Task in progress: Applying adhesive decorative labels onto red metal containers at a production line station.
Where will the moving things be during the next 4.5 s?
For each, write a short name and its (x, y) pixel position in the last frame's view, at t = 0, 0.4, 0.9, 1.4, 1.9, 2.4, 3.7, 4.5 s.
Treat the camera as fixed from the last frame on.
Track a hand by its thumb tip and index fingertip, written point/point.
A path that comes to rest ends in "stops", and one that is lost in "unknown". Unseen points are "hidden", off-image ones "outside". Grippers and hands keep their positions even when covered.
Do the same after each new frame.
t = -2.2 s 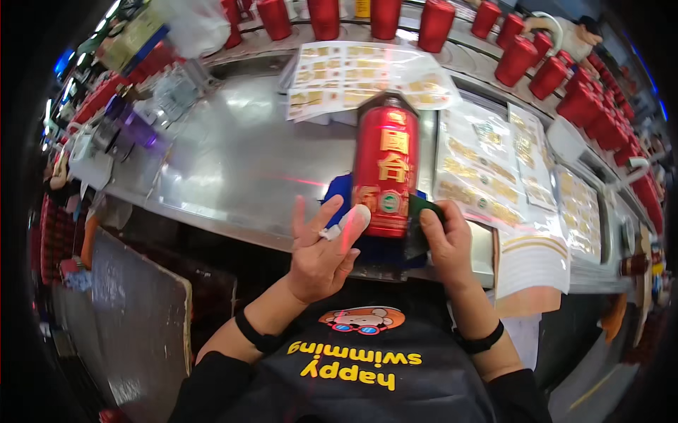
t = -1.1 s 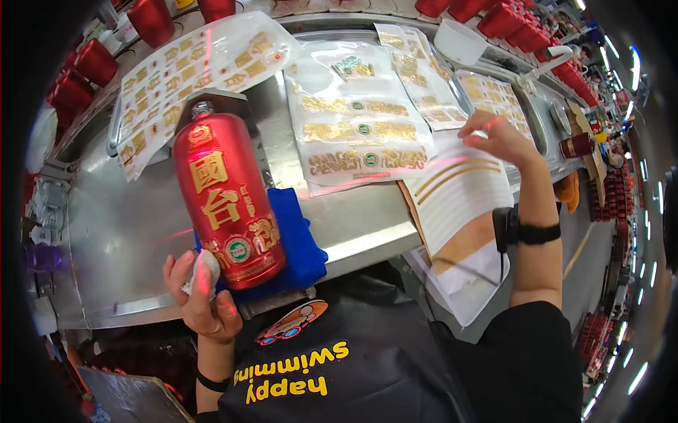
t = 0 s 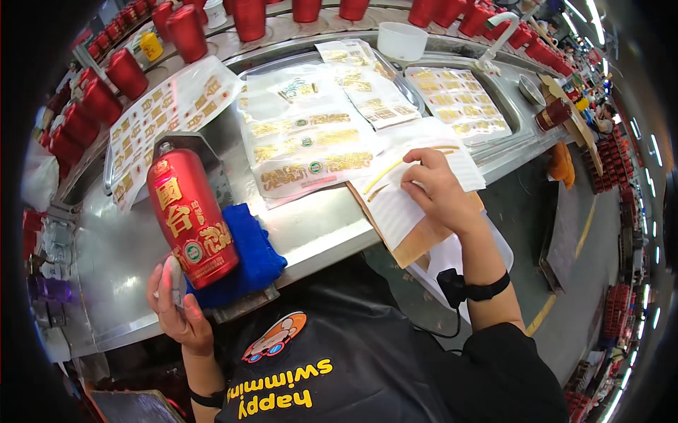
red bottle with gold lettering: (192, 215) (193, 216) (164, 240) (189, 217) (190, 215) stops
thin gold strip decal: (400, 178) (327, 209) (189, 302) (198, 289) (202, 283) (208, 280) (218, 274) (226, 269)
left hand: (185, 295)/(162, 270) (217, 277)/(183, 250) (232, 308)/(187, 254) (205, 284)/(205, 282) (209, 271)/(189, 254) (208, 268)/(190, 249) (233, 298)/(233, 300) (236, 293)/(240, 290)
right hand: (408, 187)/(410, 183) (363, 197)/(365, 193) (235, 271)/(237, 261) (241, 266)/(248, 256) (252, 257)/(261, 251) (259, 253)/(271, 245) (264, 260)/(280, 248) (263, 258)/(278, 247)

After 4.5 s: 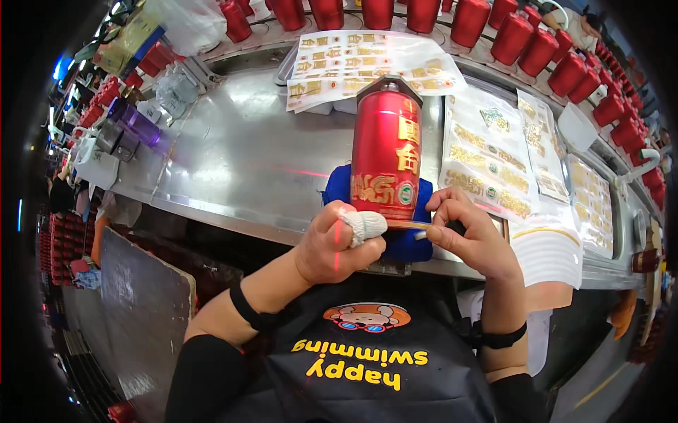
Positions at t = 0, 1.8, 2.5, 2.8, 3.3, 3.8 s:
red bottle with gold lettering: (387, 155) hidden (382, 142) (381, 139) (376, 133) (370, 137)
left hand: (371, 248)/(384, 248) (378, 190)/(372, 186) (401, 225)/(392, 226) (405, 223)/(397, 226) (406, 221)/(399, 223) (406, 225)/(398, 229)
right hand: (429, 236)/(442, 235) (421, 201)/(427, 197) (420, 195)/(433, 202) (428, 194)/(441, 203) stops

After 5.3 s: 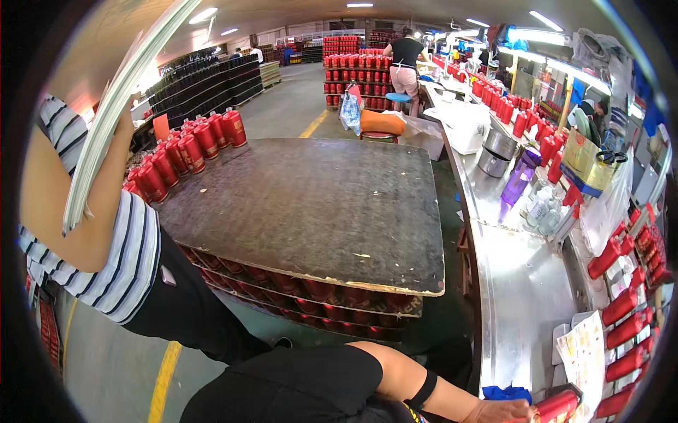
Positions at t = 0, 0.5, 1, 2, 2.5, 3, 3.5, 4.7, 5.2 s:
red bottle with gold lettering: (556, 406) (552, 409) (541, 418) (543, 418) (545, 417) (542, 416) stops
left hand: outside outside/(539, 417) outside/(538, 412) outside outside outside stops

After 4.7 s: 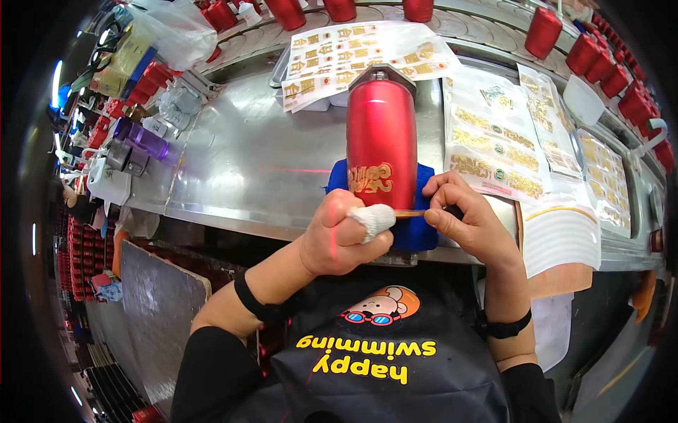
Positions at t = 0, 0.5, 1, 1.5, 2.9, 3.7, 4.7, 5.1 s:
thin gold strip decal: (405, 214) (410, 213) (410, 213) (410, 212) (384, 214) (382, 213) stops
left hand: (372, 237)/(383, 239) (378, 238)/(388, 239) (373, 236)/(386, 238) (376, 237)/(392, 239) (388, 220)/(377, 170) (394, 212)/(374, 170) (378, 211)/(349, 142) (287, 92)/(284, 97)
right hand: (428, 219)/(440, 219) (425, 216)/(436, 216) (423, 215)/(434, 215) (419, 214)/(430, 213) (413, 222)/(425, 215) (409, 221)/(422, 214) (457, 192)/(459, 183) (468, 68)/(476, 56)

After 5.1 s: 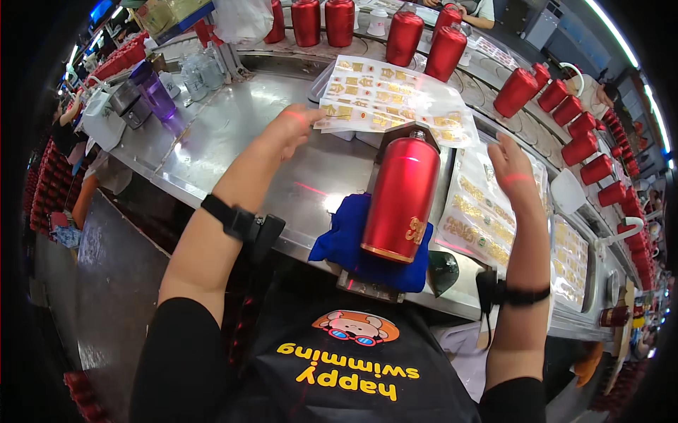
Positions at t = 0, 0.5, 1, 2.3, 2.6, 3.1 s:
decal sheet with gold characters: (392, 100) (390, 91) (251, 138) (275, 148) stops
decal sheet with gold characters: (569, 262) (569, 262) (569, 262) (567, 268) (591, 264) hidden
left hand: (327, 109)/(319, 111) (325, 76)/(329, 78) (181, 157)/(183, 161) (318, 121)/(316, 93) (339, 139)/(341, 110) (371, 205)/(370, 175)
right hand: (490, 150)/(499, 140) (452, 89)/(449, 86) (463, 106)/(460, 103) (599, 272)/(599, 271) (624, 250)/(626, 248) unknown

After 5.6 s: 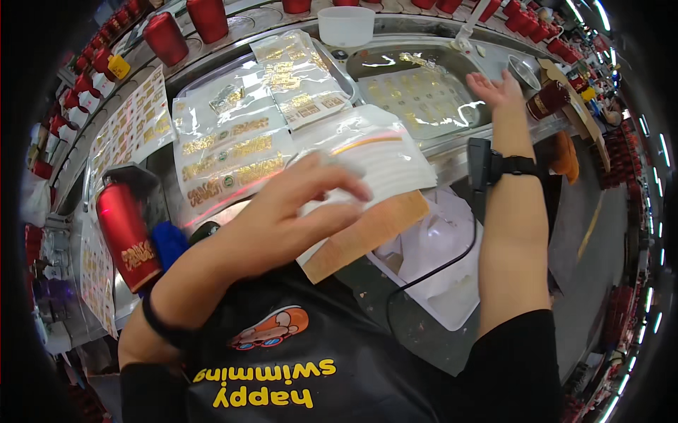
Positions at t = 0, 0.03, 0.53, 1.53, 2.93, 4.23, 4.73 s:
decal sheet with gold bands and green seals: (228, 143) (228, 143) (228, 143) (228, 143) (228, 143) (237, 137) (241, 131)
decal sheet with gold bands and green seals: (413, 100) (413, 100) (413, 100) (397, 83) (403, 80) (423, 59) (391, 45)
left hand: (338, 209)/(350, 202) (379, 199)/(387, 192) (507, 191)/(480, 178) (444, 142)/(433, 144) (136, 51)/(160, 35) (197, 151)/(199, 156) (196, 142)/(203, 139)
right hand: (503, 71)/(487, 77) (501, 70)/(482, 75) (477, 69)/(469, 75) (445, 124)/(444, 110) (434, 110)/(431, 103) (478, 30)/(477, 27) (456, 5)/(456, 3)

